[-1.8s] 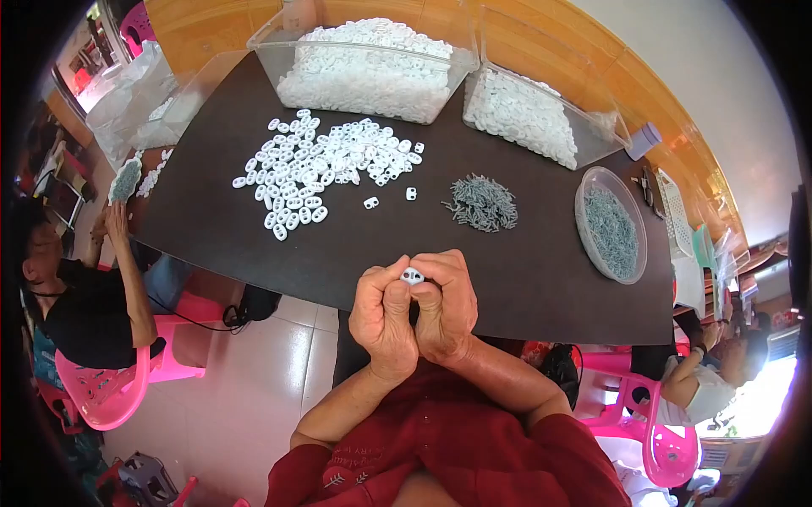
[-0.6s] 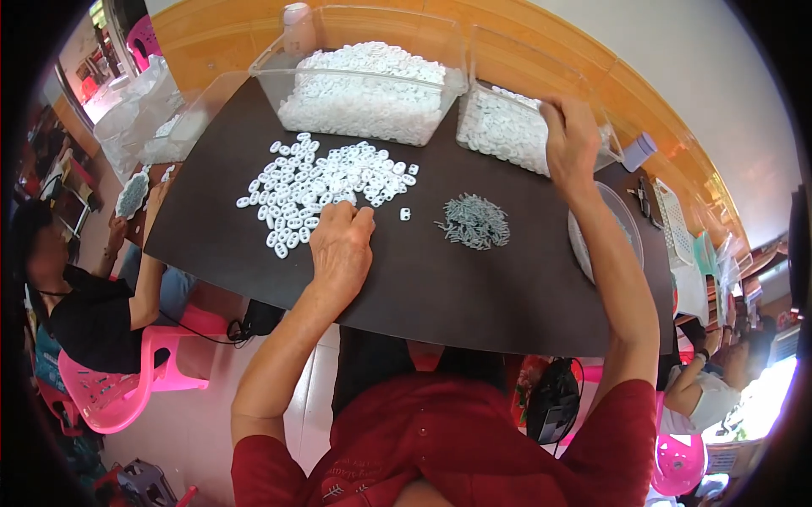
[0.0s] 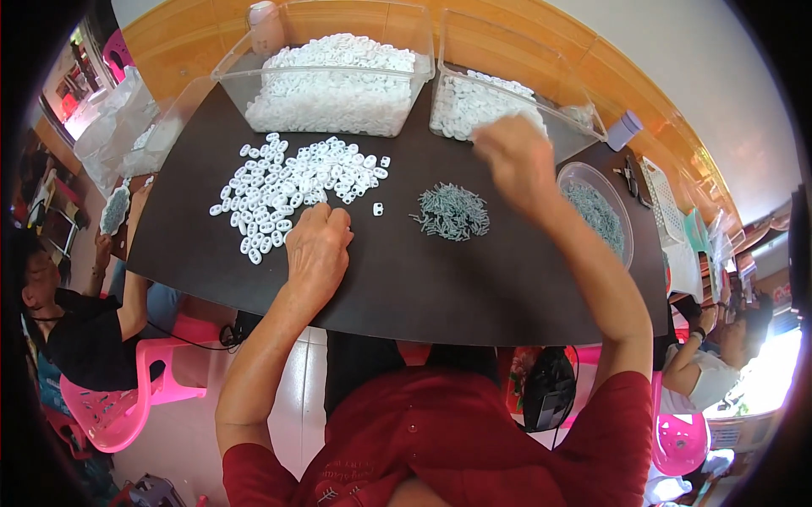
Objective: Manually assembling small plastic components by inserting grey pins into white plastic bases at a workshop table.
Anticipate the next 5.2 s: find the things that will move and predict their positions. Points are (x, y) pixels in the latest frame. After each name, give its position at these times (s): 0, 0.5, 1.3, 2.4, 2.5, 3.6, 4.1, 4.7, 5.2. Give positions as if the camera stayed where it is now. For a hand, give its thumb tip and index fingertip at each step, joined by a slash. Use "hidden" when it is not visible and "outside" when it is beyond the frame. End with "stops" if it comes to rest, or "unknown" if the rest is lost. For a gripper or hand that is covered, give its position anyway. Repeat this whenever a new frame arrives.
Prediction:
small white plastic insert: hidden (380, 255) (361, 253) (373, 267) (374, 268) (367, 272) stops
small grey pin: hidden hidden (405, 250) (389, 269) (389, 269) (381, 269) stops
left hand: (344, 232)/(343, 225) (382, 259)/(377, 256) (367, 253)/(369, 248) unknown
right hand: (485, 147)/(482, 138) (448, 239)/(446, 242) (415, 254)/(417, 249) (397, 273)/(398, 262) (397, 273)/(398, 261) (384, 274)/(386, 261) (387, 270)/(386, 266) (400, 201)/(398, 197) (383, 178)/(369, 173)

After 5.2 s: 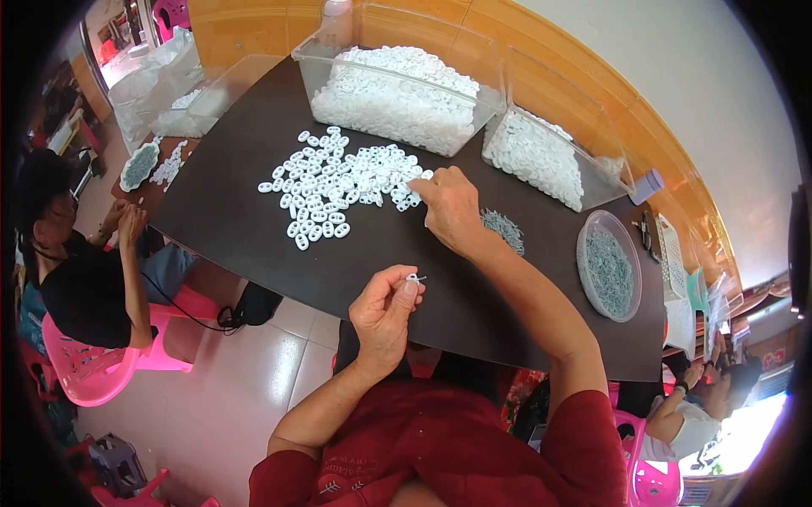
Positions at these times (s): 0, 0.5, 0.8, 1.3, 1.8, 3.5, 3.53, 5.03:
white oval plastic base: hidden hidden hidden (431, 240) (434, 271) (437, 280) (437, 280) (426, 285)
right hand: (430, 194)/(418, 186) (409, 198)/(411, 195) (406, 198)/(405, 194) (435, 242)/(431, 229) (443, 272)/(433, 259) (444, 278)/(435, 267) (444, 278)/(435, 267) (441, 288)/(434, 278)

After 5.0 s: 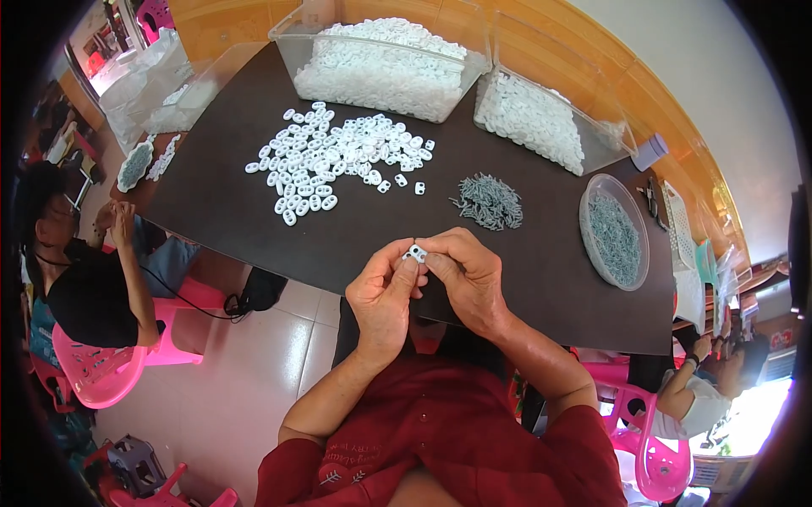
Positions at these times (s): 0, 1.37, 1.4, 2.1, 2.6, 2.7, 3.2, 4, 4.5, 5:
small white plastic insert: (409, 256) (428, 263) (428, 263) (428, 260) (426, 262) (427, 262) (428, 262) (422, 259) (422, 262) (428, 279)
white oval plastic base: (417, 253) (424, 255) (425, 255) (424, 253) (426, 254) (427, 256) (425, 253) (421, 253) (420, 255) (427, 274)
left hand: (412, 260)/(412, 239) (417, 261)/(421, 240) (418, 261)/(421, 240) (417, 260)/(423, 244) (421, 262)/(422, 242) (421, 263)/(423, 243) (419, 257)/(421, 243) (411, 257)/(414, 244) (409, 258)/(415, 244) (416, 281)/(420, 262)
right hand: (434, 256)/(425, 246) (434, 269)/(431, 240) (433, 270)/(431, 240) (433, 264)/(433, 245) (434, 268)/(437, 244) (434, 270)/(436, 245) (430, 268)/(433, 242) (424, 265)/(430, 242) (421, 265)/(429, 248) (421, 277)/(436, 261)

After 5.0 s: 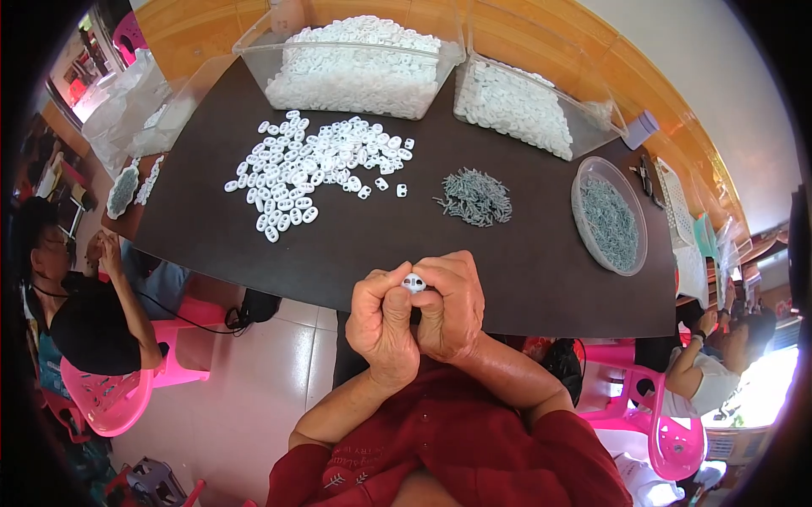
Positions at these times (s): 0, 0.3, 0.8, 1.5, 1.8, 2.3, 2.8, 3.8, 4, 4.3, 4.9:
small white plastic insert: (415, 288) (415, 294) (453, 229) hidden hidden hidden hidden hidden hidden hidden hidden
white oval plastic base: (414, 283) (414, 290) (452, 226) hidden hidden hidden hidden hidden hidden hidden hidden
small white plastic insert: hidden hidden hidden hidden hidden hidden (349, 199) (415, 245) (402, 252) (411, 253) (405, 257)
left hand: (403, 291)/(405, 270) (405, 295)/(405, 278) (403, 260)/(402, 241) (345, 200)/(356, 191) (348, 203)/(358, 180) (350, 199)/(348, 192) (346, 206)/(352, 194) (416, 249)/(411, 234) (409, 255)/(406, 244) (413, 253)/(413, 247) (406, 259)/(405, 255)
right hand: (408, 286)/(421, 269) (406, 292)/(421, 275) (465, 224)/(465, 219) (522, 98)/(523, 89) (488, 144)/(487, 135) (470, 200)/(469, 194) (494, 211)/(493, 206) (437, 245)/(429, 239) (437, 232)/(431, 226) (442, 199)/(438, 190) (473, 209)/(470, 204)

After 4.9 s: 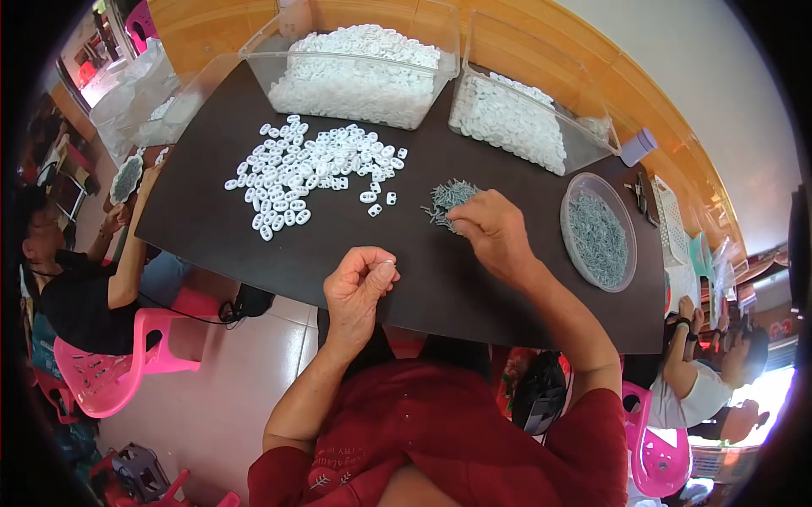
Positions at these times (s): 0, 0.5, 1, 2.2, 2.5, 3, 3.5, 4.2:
small white plastic insert: (390, 262) (392, 262) (390, 255) (388, 257) (390, 259) (375, 253) (375, 253) (386, 259)
left hand: (391, 264)/(390, 261) (394, 266)/(393, 260) (389, 258)/(389, 254) (391, 259)/(394, 254) (393, 261)/(396, 257) (376, 255)/(378, 248) (376, 256)/(377, 247) (385, 261)/(389, 252)
right hand: (459, 220)/(456, 215) (445, 224)/(440, 225) (425, 230)/(427, 230) (402, 256)/(403, 244) (398, 256)/(399, 244) (392, 206)/(391, 198) (373, 197)/(371, 190) (409, 241)/(405, 234)

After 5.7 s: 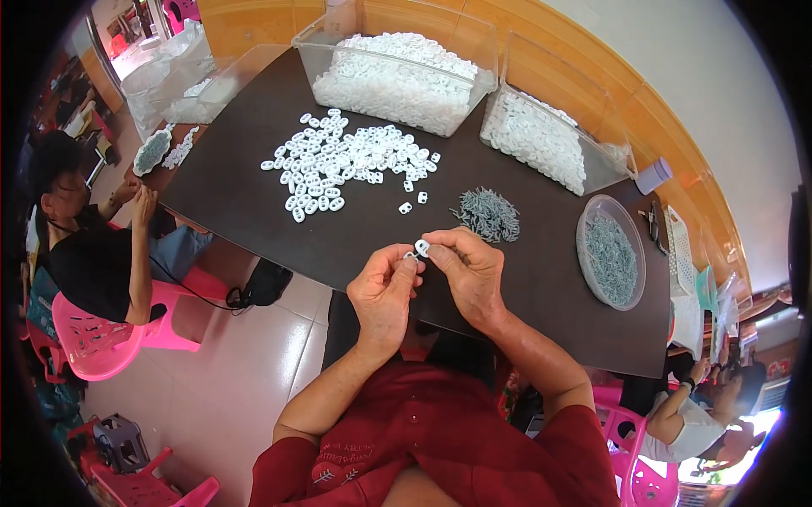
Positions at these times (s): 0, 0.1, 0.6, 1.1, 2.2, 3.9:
small white plastic insert: (410, 256) (411, 257) (410, 257) (417, 259) (423, 273) (428, 288)
white oval plastic base: (422, 247) (423, 248) (416, 253) (420, 255) (421, 265) (429, 281)
left hand: (411, 259)/(413, 249) (411, 260)/(415, 250) (412, 259)/(413, 244) (410, 256)/(414, 243) (412, 270)/(415, 251) (415, 287)/(419, 269)
right hand: (434, 250)/(429, 239) (435, 251)/(429, 239) (430, 257)/(423, 247) (424, 276)/(424, 247) (425, 282)/(429, 252) (425, 289)/(436, 268)

